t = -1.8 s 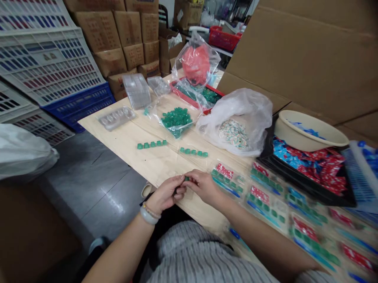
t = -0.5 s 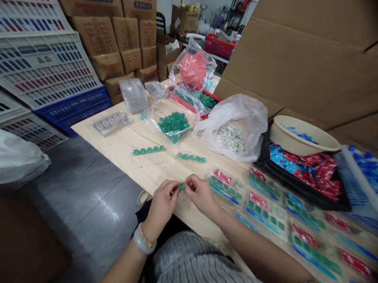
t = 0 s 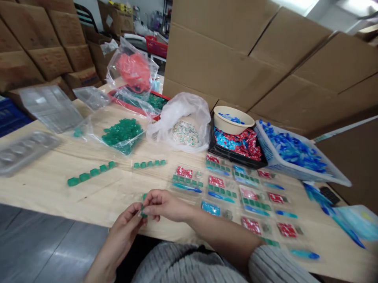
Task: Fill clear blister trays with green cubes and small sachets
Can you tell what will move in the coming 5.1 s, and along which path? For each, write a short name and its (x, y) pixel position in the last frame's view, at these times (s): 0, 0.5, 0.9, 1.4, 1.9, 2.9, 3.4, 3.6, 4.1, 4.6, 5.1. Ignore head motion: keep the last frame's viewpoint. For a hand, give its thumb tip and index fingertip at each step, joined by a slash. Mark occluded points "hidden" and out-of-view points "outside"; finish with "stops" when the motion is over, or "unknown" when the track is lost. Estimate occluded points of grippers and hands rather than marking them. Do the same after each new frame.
green cube: (143, 212) (146, 206) (146, 219) (137, 215) (135, 200) (139, 196) stops
green cube: hidden hidden hidden hidden hidden hidden (130, 119) (135, 139) (106, 173) (119, 209) (122, 201)
green cube: hidden hidden hidden hidden hidden hidden hidden (113, 136) (89, 184) hidden hidden
left hand: (145, 212)/(146, 210) (144, 206)/(144, 205) (145, 218)/(147, 217) (134, 210)/(135, 211) (132, 211)/(133, 198) (109, 128)/(112, 126) unknown
right hand: (144, 213)/(146, 208) (148, 203)/(155, 202) (142, 216)/(151, 211) (139, 219)/(138, 212) (138, 202)/(142, 199) (131, 121)/(128, 120) (131, 121)/(127, 118) (134, 140)/(130, 136) (109, 179)/(101, 175) (115, 210)/(117, 205) (122, 199)/(125, 199)

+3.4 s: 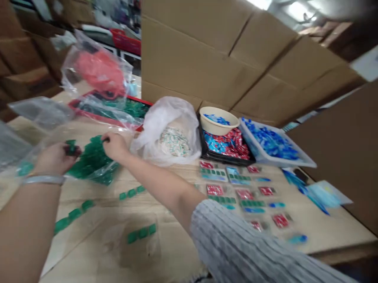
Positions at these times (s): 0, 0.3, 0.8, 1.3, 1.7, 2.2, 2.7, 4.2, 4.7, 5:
green cube: (106, 140) (118, 168) (79, 241) outside (111, 270) (124, 243) hidden (125, 251) stops
green cube: hidden (84, 173) (51, 271) hidden hidden hidden hidden (90, 239) (92, 260) (93, 281)
right hand: (109, 142)/(103, 139) (116, 171)/(109, 166) (85, 250)/(71, 247) outside/(104, 281) (111, 272)/(115, 266) (122, 246)/(121, 241) (116, 258)/(108, 252) (130, 98)/(131, 98) (104, 252)/(95, 254) (100, 276)/(100, 270)

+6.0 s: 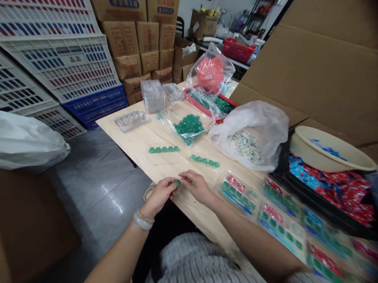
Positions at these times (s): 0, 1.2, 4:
green cube: (177, 184) (185, 185) hidden
left hand: (179, 182)/(177, 185) (173, 156)/(175, 153) unknown
right hand: (183, 181)/(179, 178) (181, 186)/(181, 181) outside

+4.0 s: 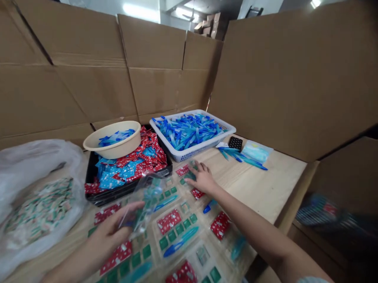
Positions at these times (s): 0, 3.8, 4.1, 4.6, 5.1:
right hand: (186, 180)/(189, 168) outside outside unknown

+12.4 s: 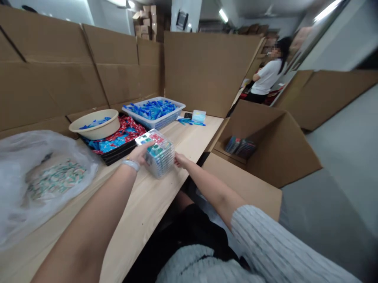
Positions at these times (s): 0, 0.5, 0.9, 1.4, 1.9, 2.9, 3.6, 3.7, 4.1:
stack of filled blister trays: (157, 153) (147, 169) (148, 168) (150, 167) (174, 164) (241, 118) (228, 136) stops
right hand: (173, 153)/(172, 161) (163, 179)/(161, 186) (225, 172)/(231, 158) (230, 173)/(234, 167) (193, 177)/(186, 181) (246, 131)/(238, 129) (229, 146)/(226, 145) (227, 145)/(225, 144) (224, 147)/(221, 147)

